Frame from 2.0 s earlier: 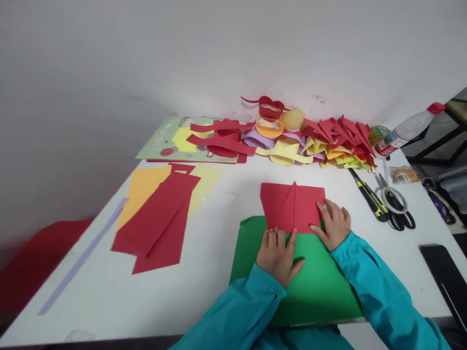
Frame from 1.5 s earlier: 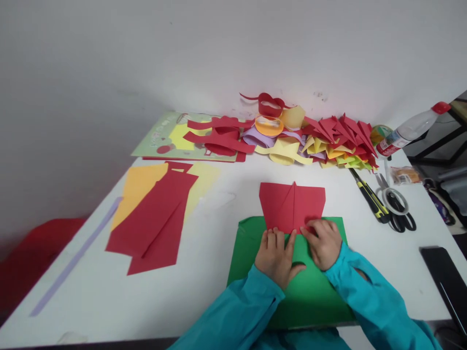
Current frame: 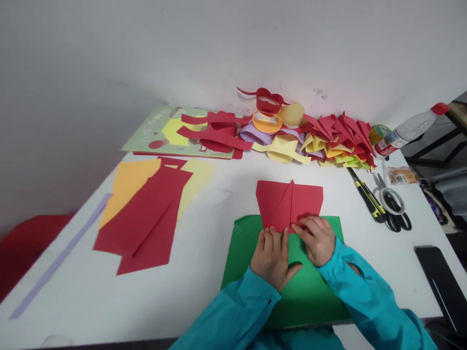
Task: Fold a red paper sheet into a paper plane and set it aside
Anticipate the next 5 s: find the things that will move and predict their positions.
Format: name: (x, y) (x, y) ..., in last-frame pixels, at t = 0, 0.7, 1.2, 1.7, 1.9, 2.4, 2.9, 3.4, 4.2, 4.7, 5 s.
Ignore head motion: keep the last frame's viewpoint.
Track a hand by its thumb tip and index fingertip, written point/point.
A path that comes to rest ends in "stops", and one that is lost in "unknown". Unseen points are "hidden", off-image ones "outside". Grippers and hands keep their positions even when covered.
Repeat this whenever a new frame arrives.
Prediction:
folded red paper sheet: (290, 206) (291, 207) (291, 207) (292, 207) (292, 207) (292, 203) (287, 206) (287, 211) (282, 211) (280, 214) (289, 214)
left hand: (300, 263)/(287, 228) (290, 257)/(281, 231) (277, 252)/(271, 230) (268, 240)/(264, 234) (276, 231)/(277, 228) (284, 226)/(278, 230) (282, 229)/(273, 233) (279, 239)/(270, 244) (287, 240)/(284, 242) (281, 241)/(281, 240) (292, 257)/(287, 232)
right hand: (304, 234)/(293, 227) (293, 236)/(289, 232) (292, 234)/(291, 229) (295, 234)/(290, 230) (296, 238)/(290, 229) (288, 227)/(287, 226) (293, 231)/(290, 227) (288, 236)/(288, 237) (291, 238)/(291, 239) (300, 240)/(308, 249) (296, 239)/(298, 227)

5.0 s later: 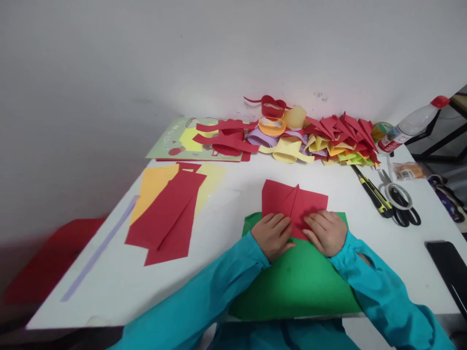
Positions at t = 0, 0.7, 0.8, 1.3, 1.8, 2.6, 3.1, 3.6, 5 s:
folded red paper sheet: (294, 209) (290, 208) (290, 208) (291, 208) (291, 209) (295, 181) (302, 192) (301, 196) (303, 208)
left hand: (299, 249)/(293, 227) (304, 271)/(299, 222) (304, 270)/(299, 222) (303, 277)/(296, 228) (288, 235)/(290, 225) (263, 185)/(264, 172) (279, 190)/(276, 174) (273, 191)/(275, 180) (275, 193)/(275, 191)
right hand: (302, 232)/(303, 221) (288, 203)/(294, 184) (288, 202)/(295, 184) (287, 202)/(296, 183) (302, 194)/(301, 182) (332, 190)/(322, 176) (318, 191)/(315, 189) (320, 190)/(318, 189) (327, 190)/(319, 186)

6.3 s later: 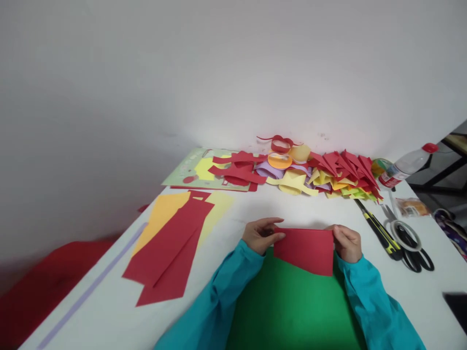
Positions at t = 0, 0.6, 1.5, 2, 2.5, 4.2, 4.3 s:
folded red paper sheet: (306, 249) (307, 241) (305, 272) (309, 285) (304, 293) (307, 251) (308, 249)
left hand: (285, 234)/(282, 221) (289, 239)/(287, 222) (309, 259)/(307, 260) (309, 254)/(300, 269) (308, 245)/(302, 256) (301, 235)/(303, 240) (299, 233)/(301, 238)
right hand: (332, 227)/(325, 231) (324, 227)/(324, 227) (316, 254)/(314, 252) (317, 253)/(315, 256) (318, 239)/(316, 255) (312, 252)/(302, 254) (313, 257)/(302, 253)

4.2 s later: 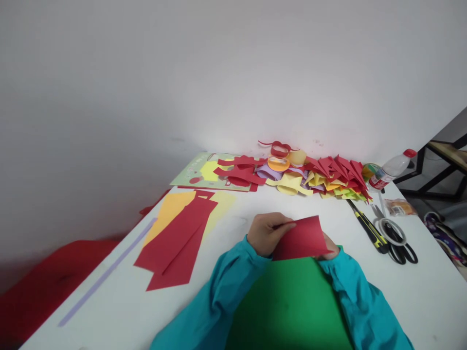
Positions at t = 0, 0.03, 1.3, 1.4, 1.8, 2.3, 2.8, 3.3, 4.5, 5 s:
folded red paper sheet: (300, 239) (301, 237) (296, 230) (295, 231) (293, 235) (293, 238) (300, 226) (302, 218) (306, 214) (315, 244)
left hand: (295, 223)/(296, 228) (293, 221)/(294, 226) (292, 237)/(290, 241) (291, 238)/(288, 246) (289, 243)/(285, 252) (288, 245)/(286, 252) (287, 237)/(282, 243) (287, 231)/(282, 233) (289, 225)/(287, 237) (282, 235)/(286, 229)
right hand: (305, 241)/(296, 245) (305, 245)/(296, 244) (310, 228)/(307, 238) (313, 224)/(310, 236) (318, 220)/(317, 229) (327, 215)/(316, 226) (319, 218)/(319, 233) (320, 217)/(320, 228) (291, 240)/(289, 252) (305, 246)/(301, 238)

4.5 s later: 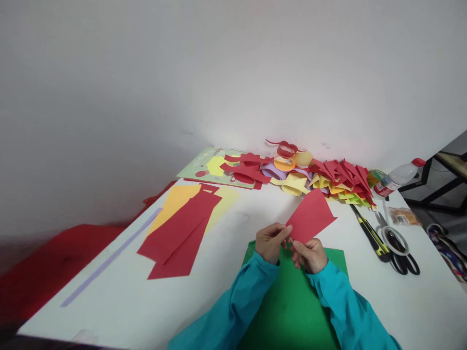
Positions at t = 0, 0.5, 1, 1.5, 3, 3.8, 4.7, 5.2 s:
folded red paper sheet: (311, 216) (318, 246) (316, 261) (313, 271) (298, 276) (290, 274) (290, 277) (290, 277)
left hand: (293, 225)/(291, 237) (287, 234)/(290, 229) (292, 227)/(295, 224) (295, 228)/(295, 229) (290, 259)/(292, 258) (288, 255)/(290, 248) stops
right hand: (294, 241)/(291, 253) (308, 248)/(304, 239) (295, 264)/(296, 238) (299, 261)/(293, 240) (308, 245)/(313, 246) (303, 260)/(291, 254) (303, 267)/(292, 256) (303, 264)/(291, 253)

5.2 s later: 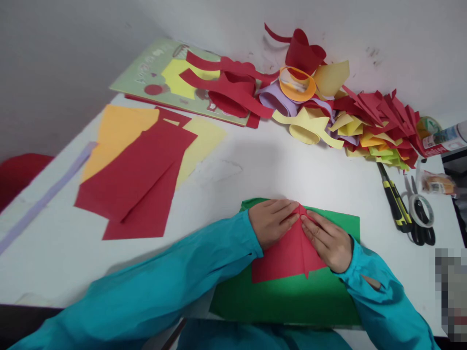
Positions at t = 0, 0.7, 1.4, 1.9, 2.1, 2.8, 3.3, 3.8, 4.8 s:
folded red paper sheet: (296, 249) (295, 249) (294, 249) (295, 250) (295, 250) (301, 249) (296, 248) (295, 236) (295, 236)
left hand: (293, 224)/(299, 218) (294, 225)/(298, 218) (291, 225)/(298, 217) (292, 225)/(301, 216) (289, 238)/(302, 225) (285, 241)/(302, 231) (285, 234)/(302, 227) (280, 223)/(300, 219) (279, 223)/(299, 215)
right hand: (313, 235)/(299, 222) (310, 239)/(298, 224) (310, 239)/(299, 226) (312, 239)/(299, 226) (313, 239)/(298, 228) (322, 235)/(310, 223) (307, 231)/(306, 212) (307, 223)/(305, 207) (308, 223)/(303, 209)

